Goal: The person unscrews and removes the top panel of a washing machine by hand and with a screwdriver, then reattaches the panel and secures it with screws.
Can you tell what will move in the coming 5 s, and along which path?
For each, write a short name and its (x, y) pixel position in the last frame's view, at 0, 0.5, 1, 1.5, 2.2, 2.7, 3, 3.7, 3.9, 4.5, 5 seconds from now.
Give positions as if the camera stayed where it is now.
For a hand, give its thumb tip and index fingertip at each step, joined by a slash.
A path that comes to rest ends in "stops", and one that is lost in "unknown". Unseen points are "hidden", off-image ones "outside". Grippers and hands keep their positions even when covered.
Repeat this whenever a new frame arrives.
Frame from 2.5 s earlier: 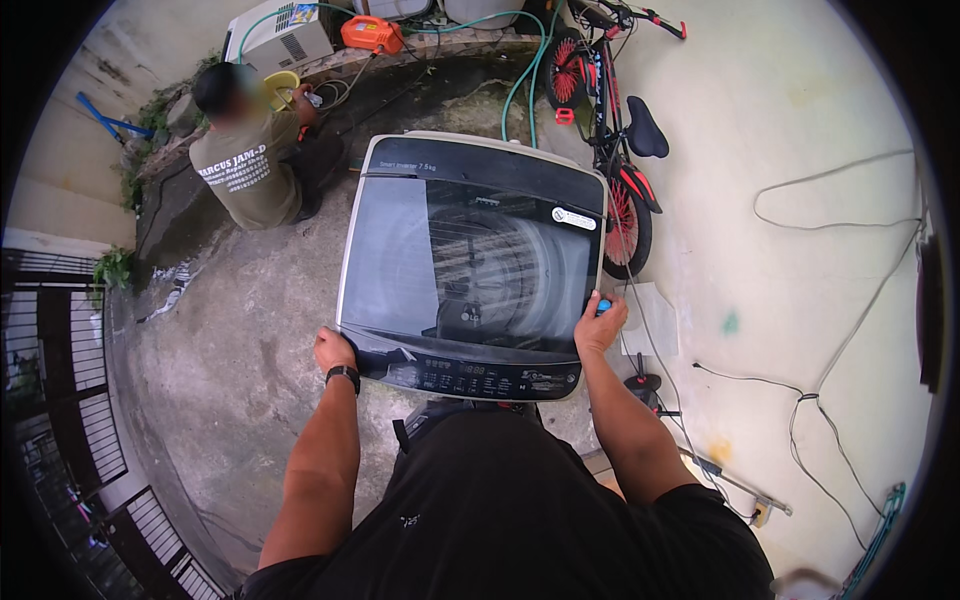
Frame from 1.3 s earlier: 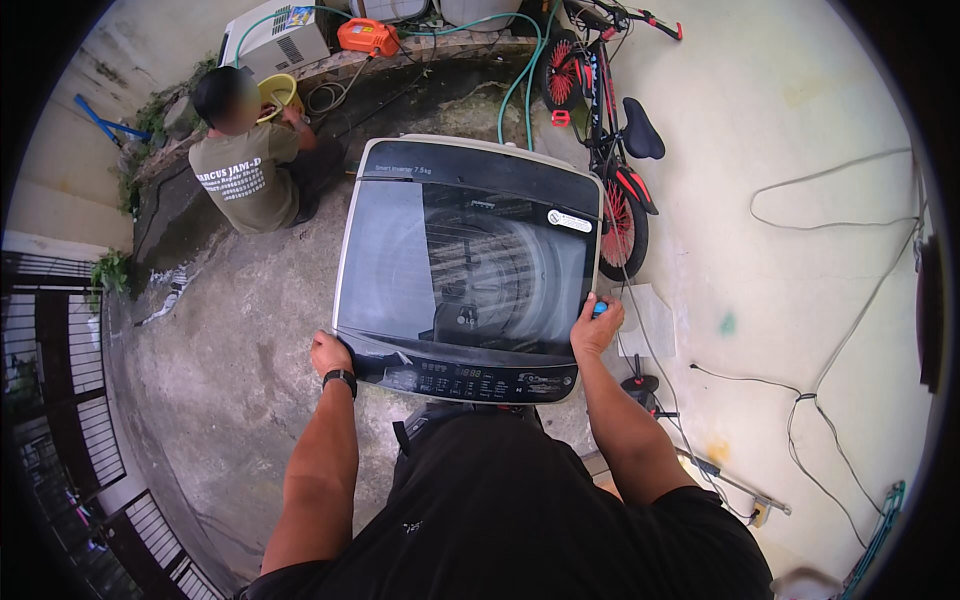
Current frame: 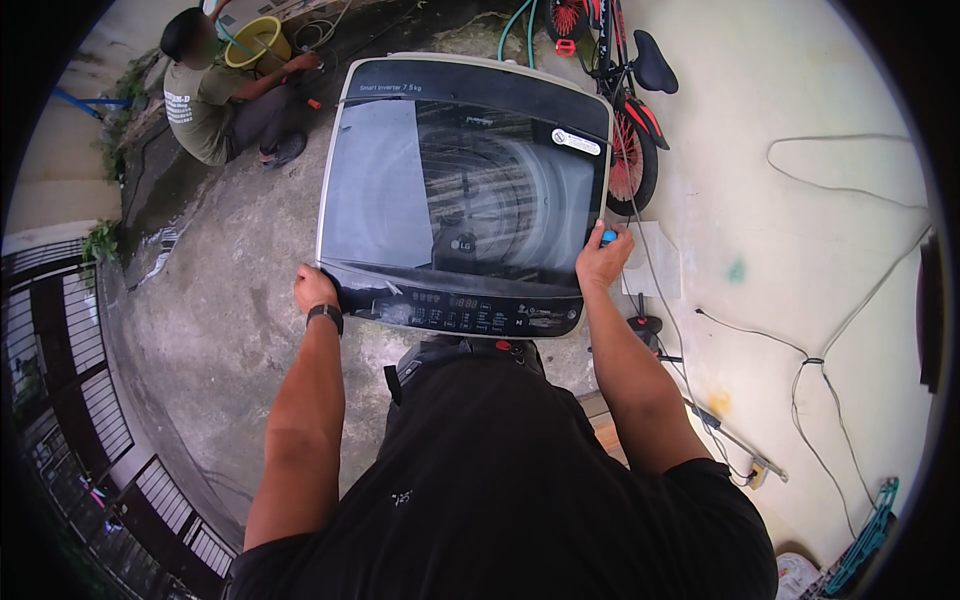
blue and black screwdriver: (607, 237) (609, 232) (613, 213) (611, 213) (559, 254) (539, 267) (534, 260) stops
right hand: (599, 220)/(616, 225) (598, 221)/(623, 222) (601, 208)/(622, 202) (601, 209)/(621, 201) (546, 257)/(565, 228) (521, 284)/(540, 248) (519, 278)/(541, 246) (517, 273)/(541, 245) stops

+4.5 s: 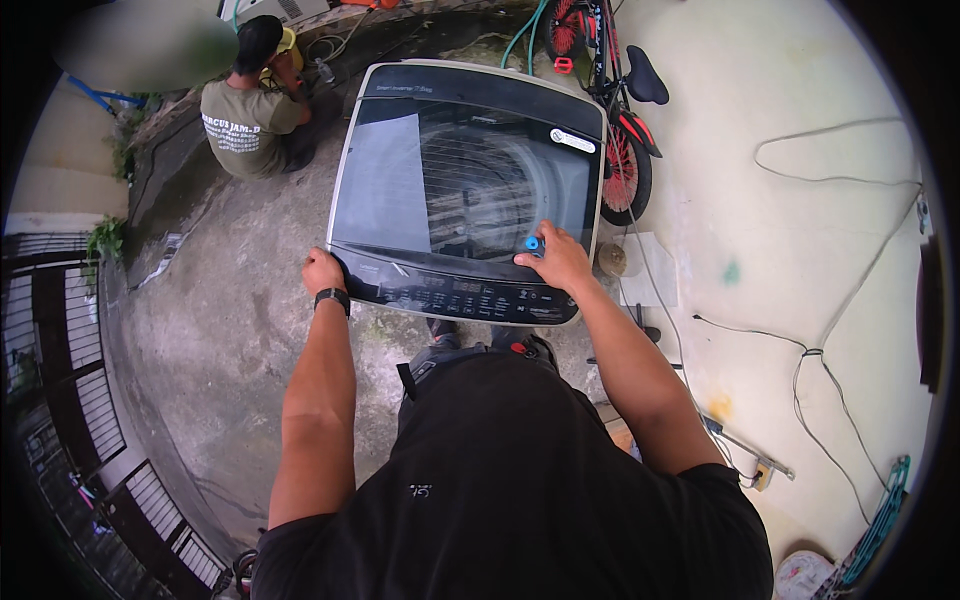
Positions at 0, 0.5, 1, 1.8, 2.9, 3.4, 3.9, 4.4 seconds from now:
blue and black screwdriver: (534, 246) (535, 246) (534, 244) (530, 242) (535, 246) (536, 245) (437, 260) (444, 275)
left hand: (313, 249)/(321, 256) (313, 249)/(320, 257) (313, 249)/(319, 255) (317, 262)/(321, 264) (381, 291)/(375, 292) (482, 330)/(475, 326) (405, 316)/(394, 316) (410, 294)/(400, 277)
right hand: (518, 259)/(541, 236) (518, 258)/(542, 235) (518, 257)/(541, 234) (516, 256)/(539, 232) (518, 256)/(541, 233) (518, 254)/(542, 232) (407, 277)/(396, 272) (437, 285)/(427, 276)

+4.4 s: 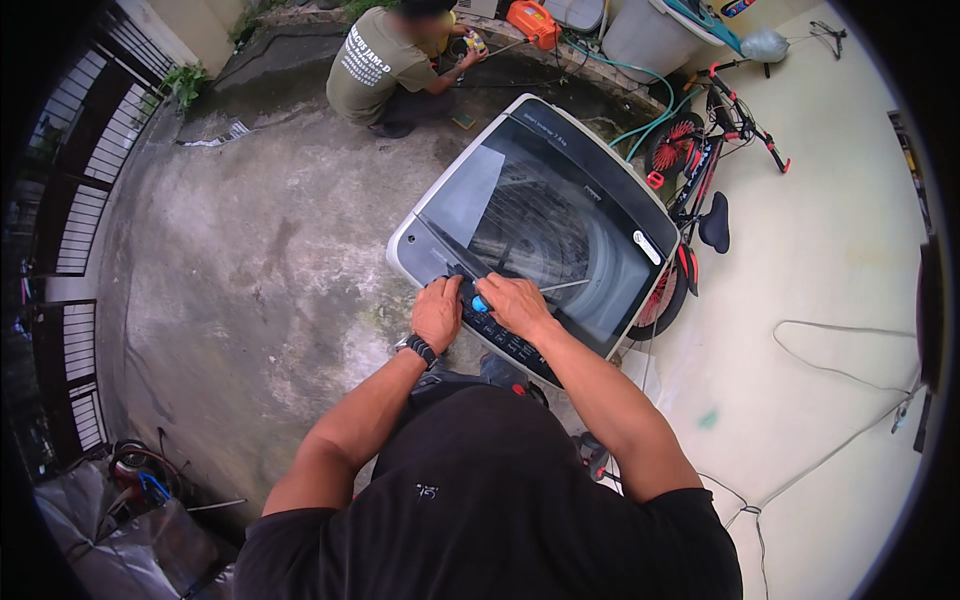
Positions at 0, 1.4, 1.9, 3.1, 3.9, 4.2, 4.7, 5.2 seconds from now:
blue and black screwdriver: (498, 297) (625, 381) (647, 360) (639, 337) (637, 314) (638, 307) (587, 344) (584, 340)
left hand: (457, 297)/(458, 279) (601, 388)/(596, 384) (584, 365)/(578, 363) (515, 321)/(508, 325) (392, 379)/(389, 381) (377, 301)/(375, 304) (410, 208)/(403, 210) (423, 213)/(423, 213)
right hand: (488, 302)/(485, 290) (604, 393)/(596, 379) (639, 357)/(644, 354) (625, 335)/(629, 331) (624, 316)/(638, 307) (628, 305)/(645, 299) (577, 342)/(592, 333) (568, 340)/(575, 330)

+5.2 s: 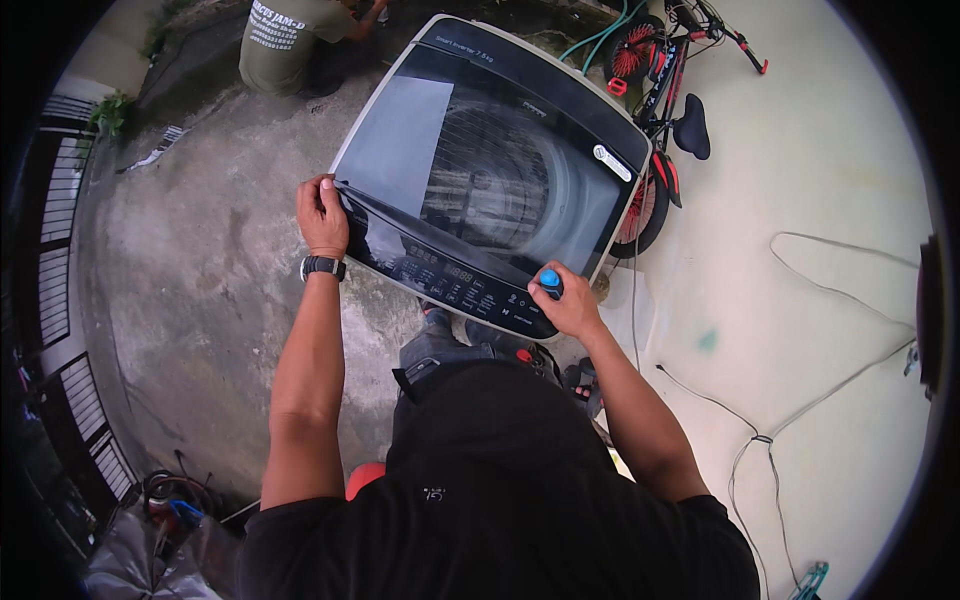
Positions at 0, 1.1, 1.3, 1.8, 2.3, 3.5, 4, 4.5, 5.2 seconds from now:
blue and black screwdriver: (550, 283) (492, 312) (493, 309) (492, 310) (506, 293) (612, 253) stops
left hand: (331, 182)/(336, 180) (440, 259)/(476, 238) (436, 262)/(473, 237) (441, 249)/(474, 234) (432, 199)/(467, 226) (315, 173)/(317, 181) stops
right hand: (531, 287)/(538, 273) (483, 310)/(490, 270) (484, 305)/(492, 266) (486, 302)/(491, 267) (494, 285)/(489, 260) (596, 249)/(624, 248) stops

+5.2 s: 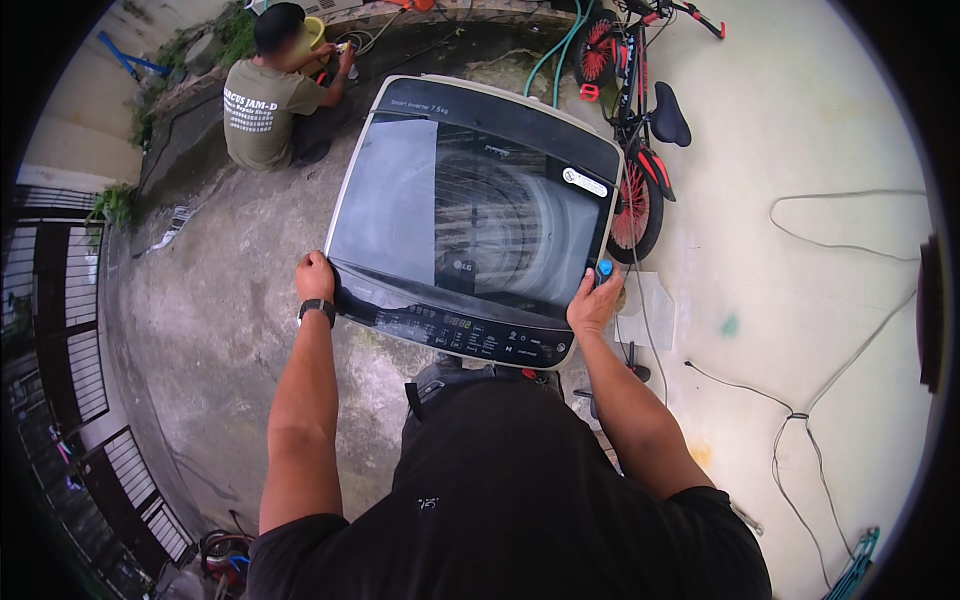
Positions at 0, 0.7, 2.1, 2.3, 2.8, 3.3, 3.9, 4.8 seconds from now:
blue and black screwdriver: (602, 273) (600, 273) (600, 95) (600, 97) (594, 97) (600, 93) (590, 93) (601, 100)
left hand: (314, 252)/(319, 256) (312, 252)/(317, 257) (591, 145)/(580, 146) (592, 147)/(581, 146) (592, 144)/(578, 144) (593, 141)/(579, 140) (589, 150)/(576, 144) (590, 153)/(581, 148)
right hand: (591, 269)/(614, 263) (588, 270)/(611, 263) (609, 65)/(603, 66) (607, 68)/(602, 68) (593, 63)/(599, 69) (607, 60)/(598, 63) (601, 57)/(589, 64) (611, 64)/(597, 67)

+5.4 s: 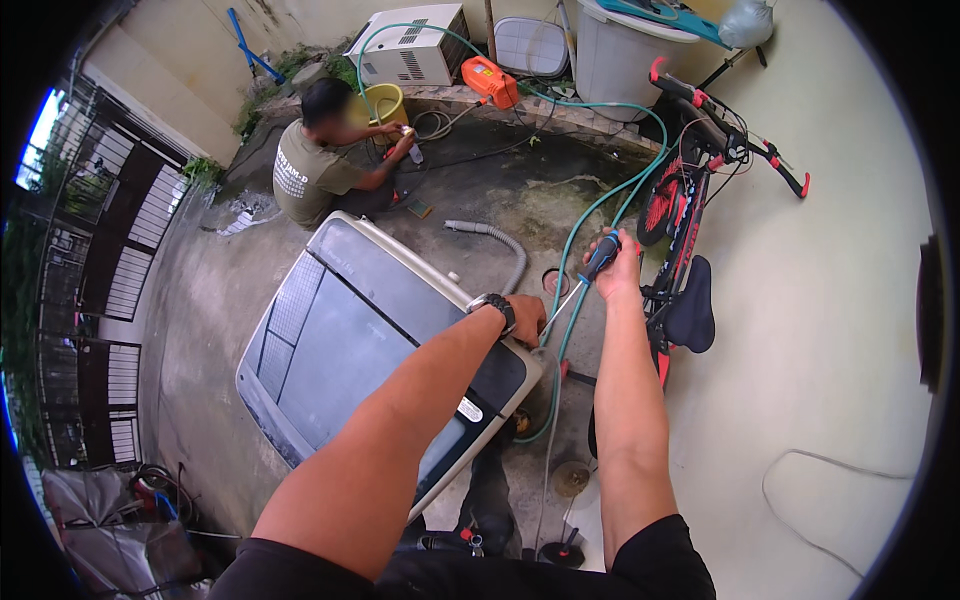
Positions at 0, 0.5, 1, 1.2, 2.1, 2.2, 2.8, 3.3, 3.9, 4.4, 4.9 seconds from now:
blue and black screwdriver: (588, 273) (591, 267) (666, 399) (537, 553) (315, 431) (310, 431) (303, 328) (329, 260) (319, 276) (319, 269) (314, 257)
left hand: (531, 347)/(533, 337) (531, 344)/(536, 334) (542, 293)/(544, 285) (389, 374)/(399, 367) (184, 399)/(187, 391) (179, 384)/(182, 376) (189, 299)/(192, 294) (218, 231)/(224, 228) (266, 192)/(270, 190) (347, 174)/(350, 182) (424, 172)/(415, 175)
right hand: (626, 226)/(609, 231) (629, 222)/(605, 222) (771, 410)/(743, 363) (626, 573)/(603, 543) (300, 435)/(322, 432) (296, 431)/(317, 429) (288, 326)/(314, 325) (316, 256)/(338, 260) (310, 271)/(326, 276) (314, 259)/(328, 274) (309, 245)/(317, 266)

